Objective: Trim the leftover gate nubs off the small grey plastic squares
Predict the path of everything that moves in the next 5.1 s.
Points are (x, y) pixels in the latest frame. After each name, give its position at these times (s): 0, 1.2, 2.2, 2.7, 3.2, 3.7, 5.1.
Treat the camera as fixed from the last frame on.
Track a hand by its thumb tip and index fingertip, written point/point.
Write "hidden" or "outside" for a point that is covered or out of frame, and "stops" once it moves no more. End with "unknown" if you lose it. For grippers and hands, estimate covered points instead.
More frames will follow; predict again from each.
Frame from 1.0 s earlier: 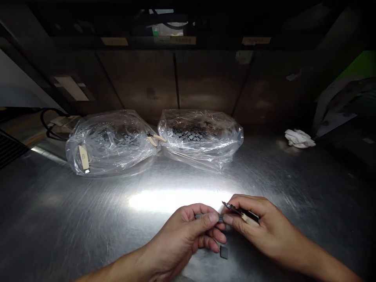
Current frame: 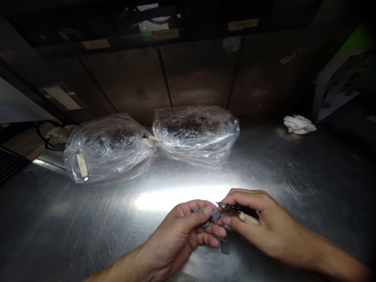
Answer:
cream-handled flush cutters: (237, 211) (237, 211) (238, 202) (231, 205) (231, 206) (231, 207) (233, 201)
small grey plastic square: (216, 215) (216, 211) (211, 208) (208, 203) (209, 203) (209, 203) (205, 203)
left hand: (216, 208)/(219, 216) (215, 204)/(216, 212) (211, 205)/(219, 204) (207, 201)/(212, 202) (210, 202)/(214, 198) (209, 201)/(214, 198) (205, 200)/(209, 198)
right hand: (222, 218)/(219, 225) (220, 214)/(219, 222) (229, 204)/(224, 206) (237, 201)/(230, 200) (237, 203)/(229, 202) (234, 206)/(228, 202) (237, 199)/(233, 202)

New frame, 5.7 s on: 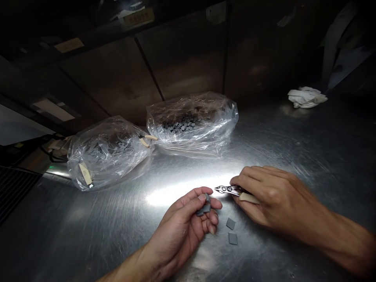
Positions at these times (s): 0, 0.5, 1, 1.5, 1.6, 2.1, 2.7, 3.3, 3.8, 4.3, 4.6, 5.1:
cream-handled flush cutters: (237, 192) (235, 198) (234, 202) (233, 203) (233, 203) (234, 204) (234, 199) stops
left hand: (207, 195)/(211, 192) (210, 194)/(213, 191) (213, 196)/(213, 190) (214, 198)/(214, 192) (213, 197)/(213, 192) (214, 197)/(215, 193) (212, 194)/(216, 190) (213, 195)/(217, 190) stops
right hand: (239, 190)/(234, 190) (239, 194)/(229, 192) (235, 199)/(226, 196) (237, 200)/(229, 200) (238, 199)/(228, 199) (238, 199)/(231, 203) (240, 195)/(233, 196) (240, 195)/(235, 197) (241, 191)/(235, 196) (234, 196)/(230, 196) (235, 197)/(232, 198) (236, 200)/(235, 203)

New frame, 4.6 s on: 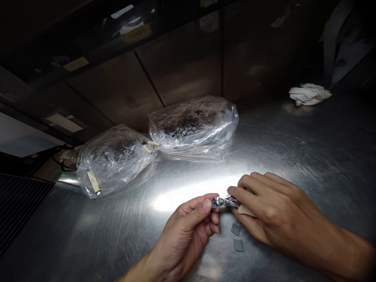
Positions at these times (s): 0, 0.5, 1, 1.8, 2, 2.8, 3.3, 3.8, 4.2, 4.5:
cream-handled flush cutters: (236, 204) (236, 205) (238, 201) (250, 218) (241, 224) (242, 202) (241, 205) stops
bunch of grey plastic squares: hidden hidden hidden (205, 220) (197, 221) (194, 214) (197, 213) stops
small grey plastic square: (236, 230) (236, 230) (236, 230) (233, 225) (220, 218) (214, 208) stops
left hand: (215, 201)/(220, 197) (217, 202)/(220, 198) (215, 200)/(220, 198) (214, 200)/(222, 207) (223, 215)/(230, 220) (217, 211)/(216, 201) (220, 212)/(216, 201) stops
right hand: (238, 201)/(235, 203) (240, 204)/(239, 208) (241, 199)/(238, 203) (243, 217)/(231, 221) (231, 219)/(219, 223) (248, 199)/(233, 198) (248, 200)/(233, 200) (246, 198)/(234, 195) (244, 200)/(235, 197) (242, 201)/(233, 199)

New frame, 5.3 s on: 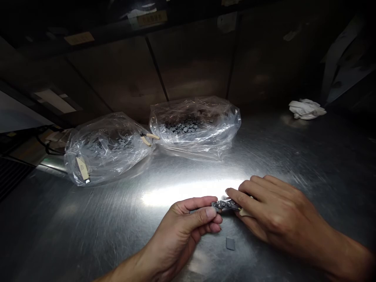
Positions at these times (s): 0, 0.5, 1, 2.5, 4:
cream-handled flush cutters: (236, 207) (236, 207) (238, 202) (233, 203) (235, 194)
left hand: (221, 209)/(217, 200) (222, 209)/(218, 200) (213, 199)/(210, 203) (216, 200)/(216, 198) (209, 200)/(214, 195)

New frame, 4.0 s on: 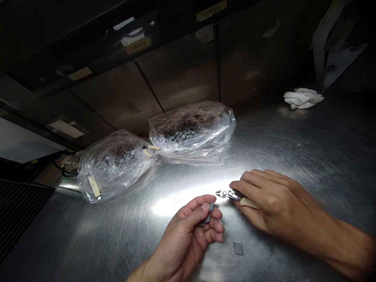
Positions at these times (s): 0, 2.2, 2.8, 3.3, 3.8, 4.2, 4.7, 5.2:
cream-handled flush cutters: (237, 197) (245, 214) (235, 205) (230, 209) (230, 209) (230, 210) (230, 215) (229, 210)
bunch of grey plastic squares: (205, 220) (194, 213) (197, 216) hidden hidden hidden hidden hidden
small grey plastic square: (211, 208) (200, 204) (202, 206) (207, 208) stops
left hand: (211, 206)/(215, 200) (200, 197)/(206, 196) (203, 199)/(209, 197) (208, 201)/(212, 202) (209, 201)/(213, 200) (208, 201)/(213, 202) stops
right hand: (240, 196)/(235, 195) (241, 210)/(231, 216) (236, 204)/(229, 204) (234, 203)/(224, 202) (235, 202)/(224, 200) (234, 203)/(226, 200) (235, 209)/(225, 206) (232, 203)/(231, 210)

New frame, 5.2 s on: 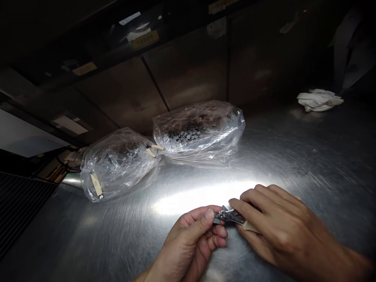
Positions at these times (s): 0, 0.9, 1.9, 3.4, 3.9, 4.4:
cream-handled flush cutters: (239, 219) (238, 221) (236, 214) (255, 193) (244, 210) (241, 218)
bunch of grey plastic squares: hidden hidden (194, 215) (205, 217) (206, 220) (205, 227)
small grey plastic square: (224, 209) (224, 209) (202, 208) (207, 210) (209, 213) (211, 214)
left hand: (218, 211)/(224, 212) (219, 211)/(224, 214) (199, 202)/(206, 200) (207, 208)/(209, 203) (207, 209)/(211, 204) (209, 207)/(213, 207)
right hand: (243, 212)/(241, 220) (249, 213)/(234, 209) (238, 215)/(226, 213) (239, 205)/(234, 181) (236, 214)/(226, 196) (232, 221)/(225, 204)

